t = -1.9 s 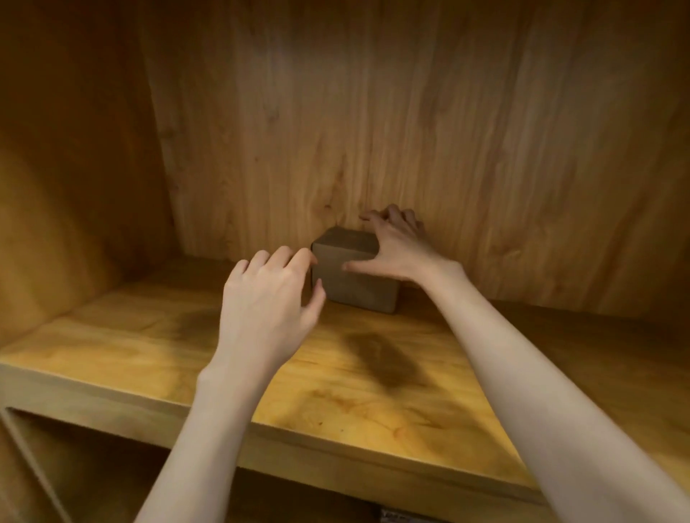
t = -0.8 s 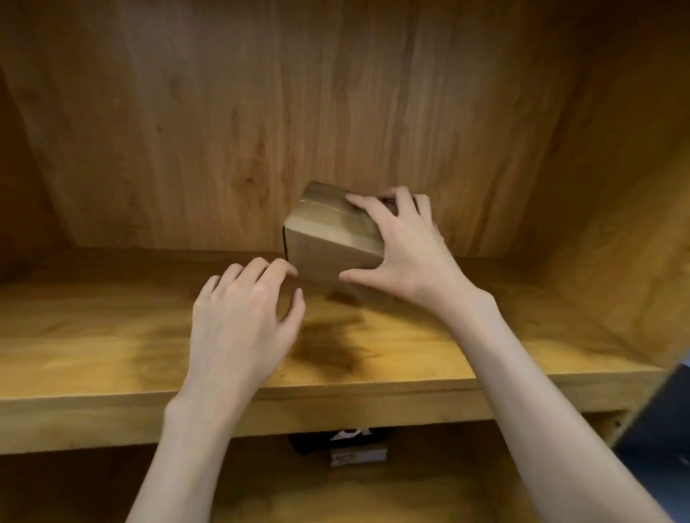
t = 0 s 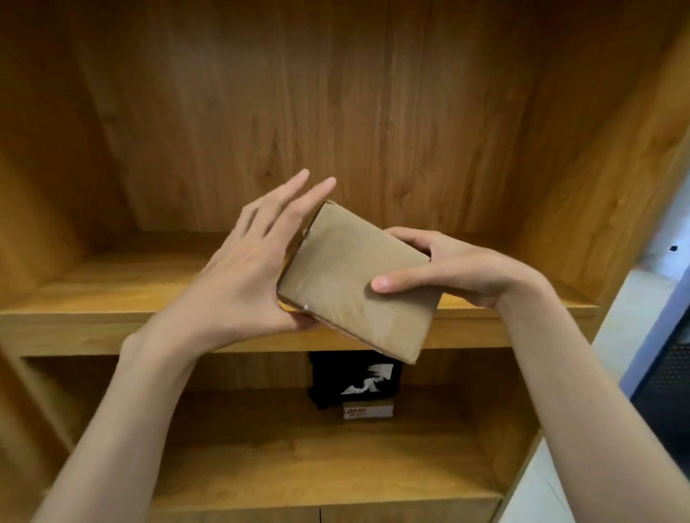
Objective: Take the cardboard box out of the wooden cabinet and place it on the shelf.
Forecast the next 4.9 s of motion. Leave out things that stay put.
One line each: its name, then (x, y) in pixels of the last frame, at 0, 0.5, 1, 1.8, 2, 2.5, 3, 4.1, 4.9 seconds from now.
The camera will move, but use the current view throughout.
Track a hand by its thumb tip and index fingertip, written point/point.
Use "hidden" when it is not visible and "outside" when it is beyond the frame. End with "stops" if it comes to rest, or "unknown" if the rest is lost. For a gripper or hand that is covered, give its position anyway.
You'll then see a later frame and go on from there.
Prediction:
small cardboard box with red-bordered sticker: (359, 280) (332, 244) (336, 243) (389, 281) (401, 295) (525, 254) outside outside outside
left hand: (335, 327)/(336, 183) (325, 279)/(276, 226) (334, 261)/(304, 255) (337, 272)/(322, 208) (354, 300)/(353, 225) (507, 271)/(433, 208) outside outside outside
right hand: (378, 286)/(356, 249) (422, 214)/(408, 183) (407, 246)/(403, 200) (437, 290)/(408, 235) (455, 296)/(410, 243) (652, 248)/(654, 219) outside outside outside

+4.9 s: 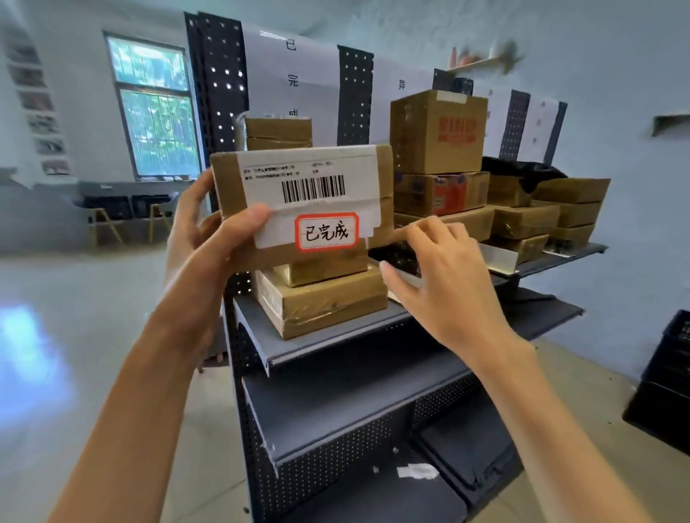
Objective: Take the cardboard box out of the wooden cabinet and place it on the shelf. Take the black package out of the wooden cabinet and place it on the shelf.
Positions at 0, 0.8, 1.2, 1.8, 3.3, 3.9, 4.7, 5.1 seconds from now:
small cardboard box with red-bordered sticker: (304, 206) (291, 121) (295, 131) (299, 123) hidden hidden hidden hidden
left hand: (261, 216)/(234, 174) (271, 119)/(231, 96) (276, 128)/(249, 115) (266, 149)/(242, 130) unknown
right hand: (383, 264)/(394, 245) (338, 142)/(343, 129) (344, 146)/(347, 135) (346, 167)/(349, 154) unknown

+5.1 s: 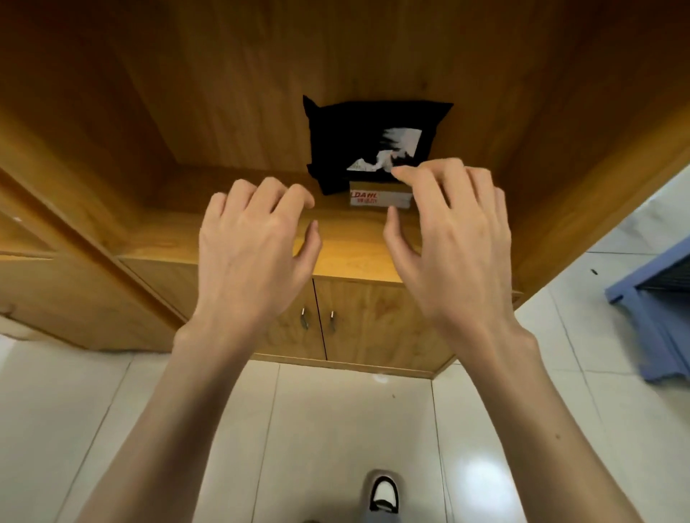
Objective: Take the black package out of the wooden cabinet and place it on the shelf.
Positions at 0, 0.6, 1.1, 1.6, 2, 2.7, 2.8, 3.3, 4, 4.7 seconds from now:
black plastic package with white labels: (373, 140) (373, 140) (373, 140) (373, 142) (368, 162) (362, 295) (354, 299) (335, 182) (566, 310) (457, 308)
left hand: (314, 215)/(301, 201) (334, 232)/(326, 221) (328, 200)/(321, 186) (323, 209)/(319, 198) (308, 222)/(305, 208) (241, 305)/(215, 173) (304, 367)/(264, 222) (383, 293)/(198, 95) (534, 266)/(495, 136) unknown
right hand: (398, 205)/(405, 171) (382, 233)/(387, 217) (355, 153)/(361, 83) (359, 168)/(364, 112) (345, 187)/(376, 119) (374, 279)/(388, 254) (367, 285)/(372, 256) unknown

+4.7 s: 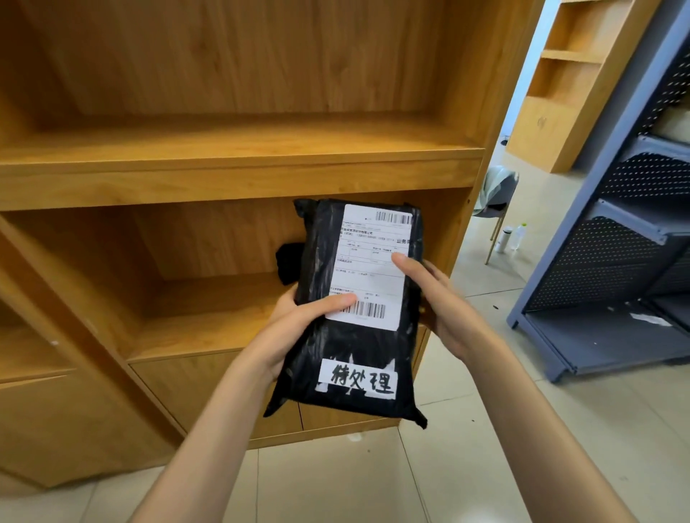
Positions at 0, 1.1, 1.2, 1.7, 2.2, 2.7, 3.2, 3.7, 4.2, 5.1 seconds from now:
black plastic package with white labels: (356, 308) outside outside outside outside outside outside outside outside outside
left hand: (357, 303)/(341, 285) outside outside outside outside outside outside outside outside outside
right hand: (389, 260)/(385, 254) outside outside outside outside outside outside outside outside outside

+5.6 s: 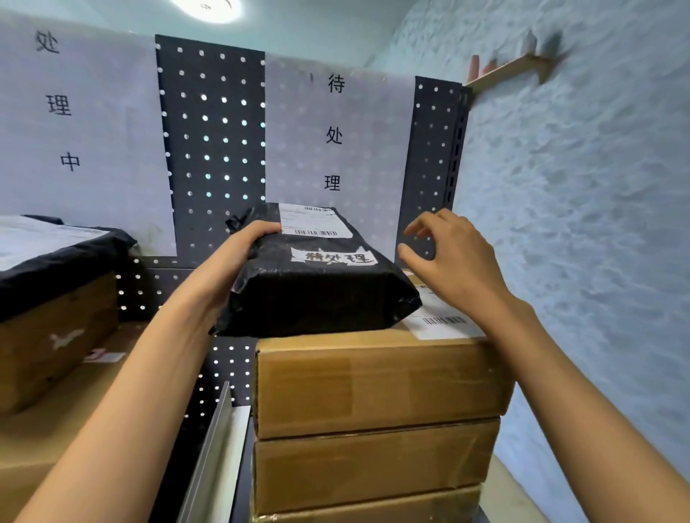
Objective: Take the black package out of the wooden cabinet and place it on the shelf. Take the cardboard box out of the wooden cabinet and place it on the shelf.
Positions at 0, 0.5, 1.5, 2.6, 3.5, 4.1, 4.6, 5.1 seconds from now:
left hand: (276, 230)/(299, 233) (270, 229)/(281, 247) unknown

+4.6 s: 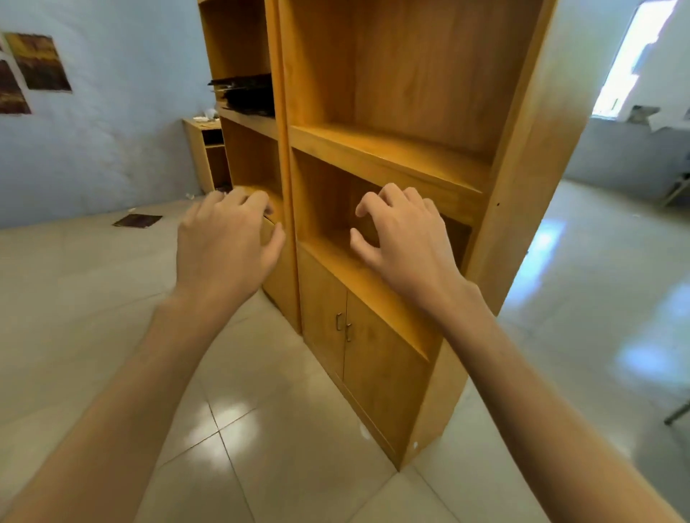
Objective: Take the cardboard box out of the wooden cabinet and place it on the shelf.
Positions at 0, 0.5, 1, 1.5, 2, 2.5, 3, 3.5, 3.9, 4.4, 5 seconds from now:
small cardboard box with red-lettered white tape: hidden hidden (388, 260) (388, 260) (388, 260) (388, 260) (406, 269) (369, 254) (333, 218) (325, 201) (340, 189)
left hand: (279, 215)/(266, 208) (282, 157)/(275, 151) (291, 149)/(291, 144) (315, 188)/(316, 184) (340, 233)/(341, 229) (365, 248)/(365, 244) (371, 257)/(370, 253) (354, 237)/(354, 234) (333, 200)/(342, 195) (323, 198)/(360, 194) (339, 211)/(365, 170)
right hand: (348, 221)/(357, 206) (321, 161)/(330, 155) (315, 159)/(326, 155) (332, 197)/(340, 195) (360, 249)/(367, 246) (387, 265)/(401, 252) (399, 280)/(417, 255) (364, 266)/(388, 239) (329, 243)/(353, 208) (335, 239)/(344, 185) (361, 229)/(402, 183)

